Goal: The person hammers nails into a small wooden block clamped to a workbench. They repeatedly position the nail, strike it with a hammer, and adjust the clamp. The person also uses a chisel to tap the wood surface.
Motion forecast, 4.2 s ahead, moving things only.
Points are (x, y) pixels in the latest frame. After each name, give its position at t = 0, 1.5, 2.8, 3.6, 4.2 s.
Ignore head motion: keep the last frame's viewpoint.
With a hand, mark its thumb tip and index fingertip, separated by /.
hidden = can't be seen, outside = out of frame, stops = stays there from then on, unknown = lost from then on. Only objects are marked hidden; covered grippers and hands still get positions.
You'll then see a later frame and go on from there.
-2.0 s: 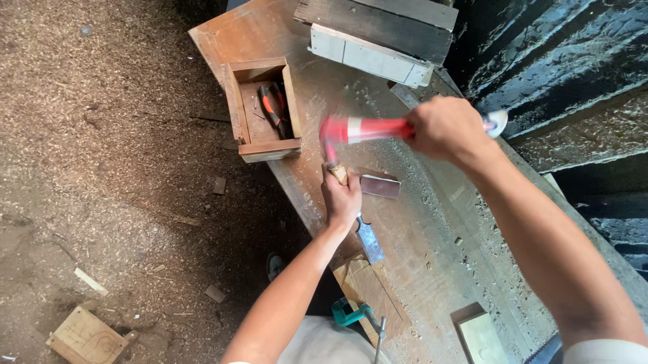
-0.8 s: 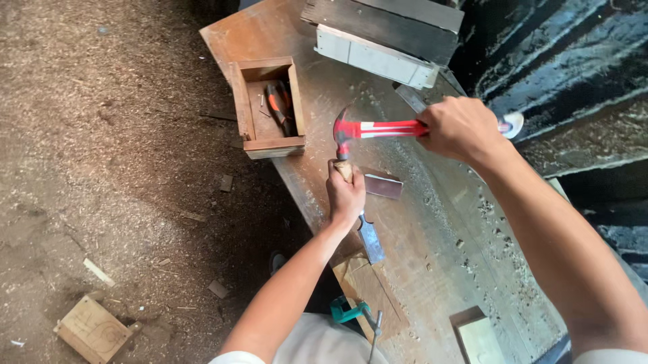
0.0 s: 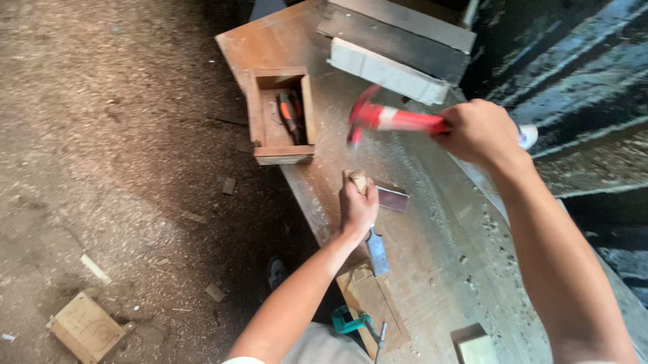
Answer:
red claw hammer: (417, 121) (426, 134) (423, 138) (415, 125) (419, 118)
right hand: (434, 137)/(445, 133) (447, 150)/(450, 139) (447, 149)/(457, 150) (434, 144)/(440, 138) (428, 140)/(436, 131)

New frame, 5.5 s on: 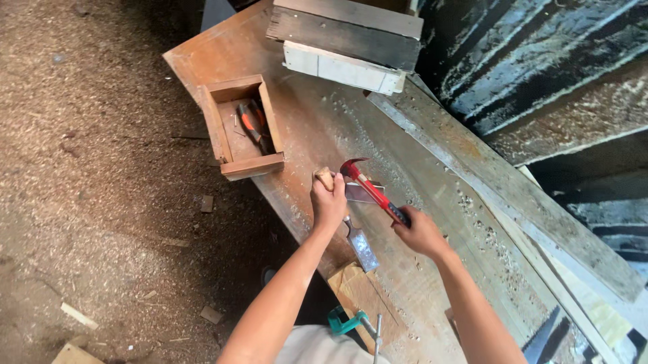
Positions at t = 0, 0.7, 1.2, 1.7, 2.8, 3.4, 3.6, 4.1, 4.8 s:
red claw hammer: (383, 200) (380, 228) (383, 232) (346, 207) (333, 199) (336, 191) (323, 167) (316, 168) (277, 154)
wood-handled chisel: (347, 220) (331, 213) (337, 218) (340, 204) (352, 211) (355, 210) (355, 210) (352, 210) (350, 203)
left hand: (339, 174)/(335, 178) (325, 177)/(322, 186) (333, 185)/(324, 194) (343, 184)/(342, 200) (341, 202)/(351, 197) (344, 193)/(351, 185) (330, 168)/(344, 164) (325, 164)/(339, 163) (286, 153)/(289, 164)
right hand: (395, 225)/(396, 217) (371, 268)/(381, 253) (360, 256)/(371, 249) (315, 221)/(332, 221) (334, 218)/(337, 210) (334, 198)/(352, 180) (331, 190)/(353, 192) (329, 180)/(337, 186) (338, 172)/(340, 177)

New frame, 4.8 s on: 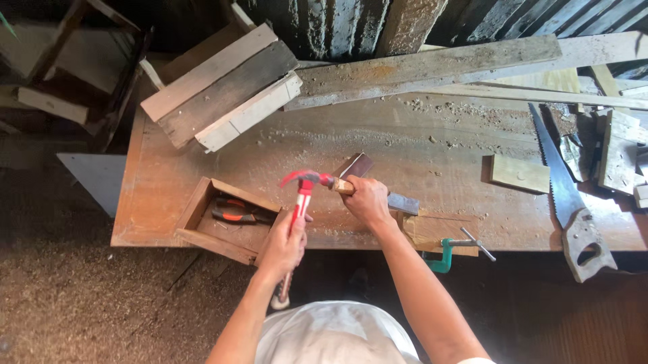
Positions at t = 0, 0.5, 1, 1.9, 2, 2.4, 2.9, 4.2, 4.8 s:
left hand: (302, 220)/(310, 222) (300, 221)/(306, 230) (298, 218)/(304, 230) (302, 220)/(308, 233) (295, 221)/(303, 235) (303, 225)/(308, 237) (297, 228)/(303, 243) (291, 225)/(298, 240) (300, 222)/(305, 238)

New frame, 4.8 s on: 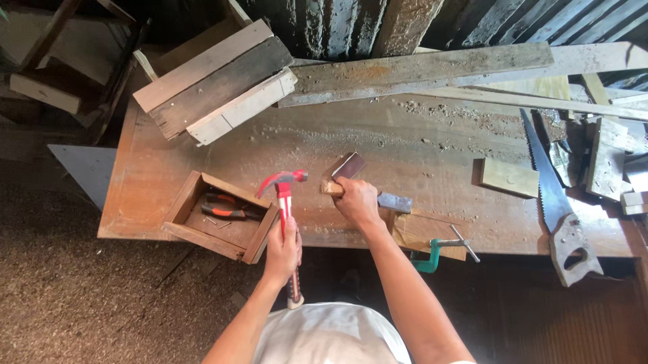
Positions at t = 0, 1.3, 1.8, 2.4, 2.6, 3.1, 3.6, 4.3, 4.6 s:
red claw hammer: (287, 229) (284, 230) (286, 230) (284, 228) (289, 230) (291, 235) (288, 236) (283, 228) (297, 239)

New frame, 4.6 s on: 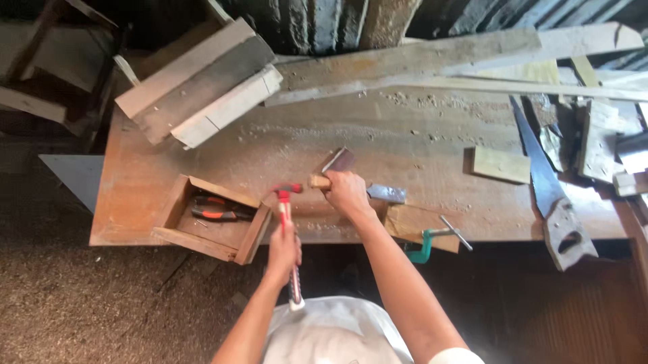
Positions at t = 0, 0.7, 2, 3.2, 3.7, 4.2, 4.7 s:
red claw hammer: (289, 237) (279, 230) (360, 213) (527, 275) (517, 262) (516, 269) (522, 270)
wood-handled chisel: (357, 189) (359, 191) (363, 174) stops
small carved wooden block: (423, 226) (423, 226) (423, 226) (435, 209) (430, 214) stops
left hand: (291, 223)/(298, 237) (284, 212)/(289, 229) (361, 212)/(372, 216) (406, 220)/(396, 209) (409, 215)/(397, 207) stops
right hand: (326, 189)/(329, 185) (328, 190)/(329, 187) (385, 223)/(391, 210) (540, 286)/(545, 276) (536, 268)/(531, 261) (538, 275)/(534, 269) (539, 275)/(538, 269)

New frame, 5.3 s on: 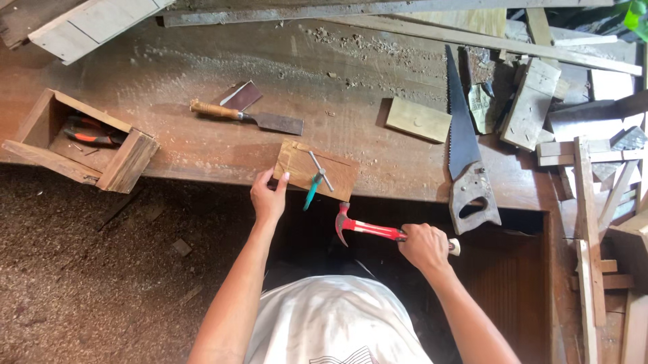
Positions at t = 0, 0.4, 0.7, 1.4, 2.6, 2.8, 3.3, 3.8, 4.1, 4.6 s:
red claw hammer: (387, 233) (394, 242) (417, 191) (353, 129) (339, 110) (332, 135) (334, 113) (315, 120) (314, 130) (323, 130)
green C-clamp: (312, 191) (312, 191) (312, 191) (304, 204) (317, 208) (315, 205) stops
left hand: (287, 175)/(275, 167) (288, 176)/(276, 162) (281, 178)/(272, 169) (301, 219)/(287, 207) (310, 218)/(304, 213) stops
right hand: (403, 241)/(405, 240) (396, 251)/(404, 245) (413, 203)/(416, 209) (363, 140)/(366, 130) (346, 116)/(357, 131) (346, 134)/(352, 145) (344, 123)/(356, 132) (331, 126)/(338, 124) (330, 135)/(334, 132) (338, 136)/(339, 131)

